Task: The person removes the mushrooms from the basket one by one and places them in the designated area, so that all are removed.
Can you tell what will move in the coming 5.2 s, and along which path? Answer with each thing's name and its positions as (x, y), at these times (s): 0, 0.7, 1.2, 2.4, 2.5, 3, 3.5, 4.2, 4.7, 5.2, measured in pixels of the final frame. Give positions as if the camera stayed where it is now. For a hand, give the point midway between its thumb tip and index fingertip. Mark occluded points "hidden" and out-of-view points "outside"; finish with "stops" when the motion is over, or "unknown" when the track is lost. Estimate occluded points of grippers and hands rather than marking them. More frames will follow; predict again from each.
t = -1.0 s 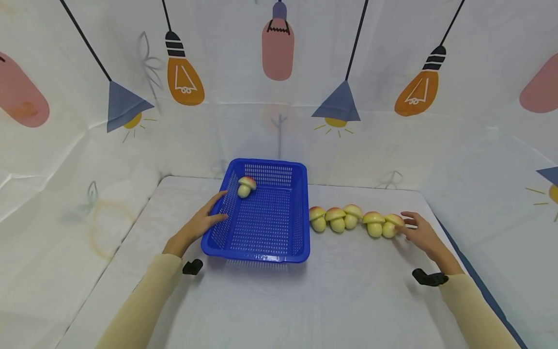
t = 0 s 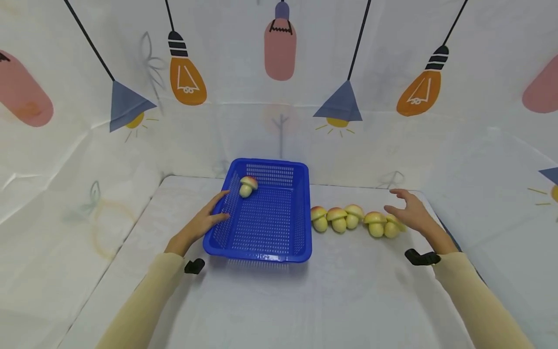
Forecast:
right hand: (392, 199) (361, 184) (336, 175) (281, 171) (277, 171) (259, 178) (256, 180) (250, 184) stops

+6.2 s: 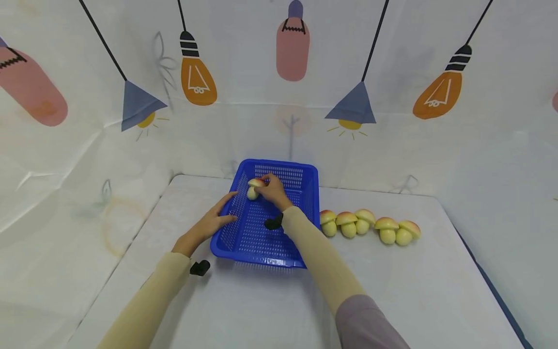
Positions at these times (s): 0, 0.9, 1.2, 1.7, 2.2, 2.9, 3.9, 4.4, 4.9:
pale yellow toy mushroom with reddish cap: (255, 188) (255, 193) (259, 186) (265, 176) (269, 172) (280, 173) (312, 176) (331, 184) (353, 192)
right hand: (258, 185) (256, 186) (262, 182) (268, 171) (273, 167) (284, 167) (317, 170) (337, 179) (361, 187)

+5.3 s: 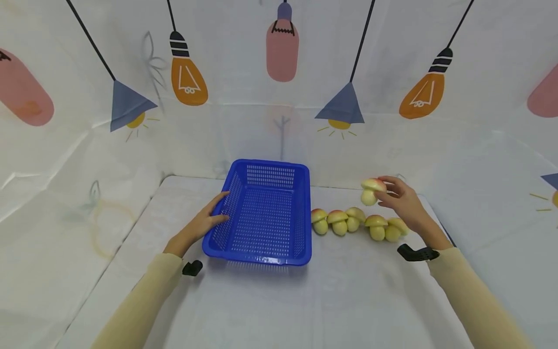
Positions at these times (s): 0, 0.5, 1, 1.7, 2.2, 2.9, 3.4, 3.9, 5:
pale yellow toy mushroom with reddish cap: (371, 191) (398, 198) (414, 206) (421, 217) (424, 221) (423, 232) (420, 235) stops
right hand: (379, 187) (408, 196) (424, 205) (434, 217) (436, 222) (432, 230) stops

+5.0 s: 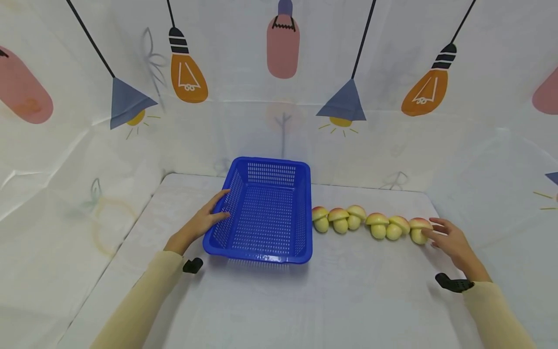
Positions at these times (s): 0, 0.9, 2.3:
left hand: (227, 202) (224, 198) (186, 200)
right hand: (433, 226) (430, 227) (408, 210)

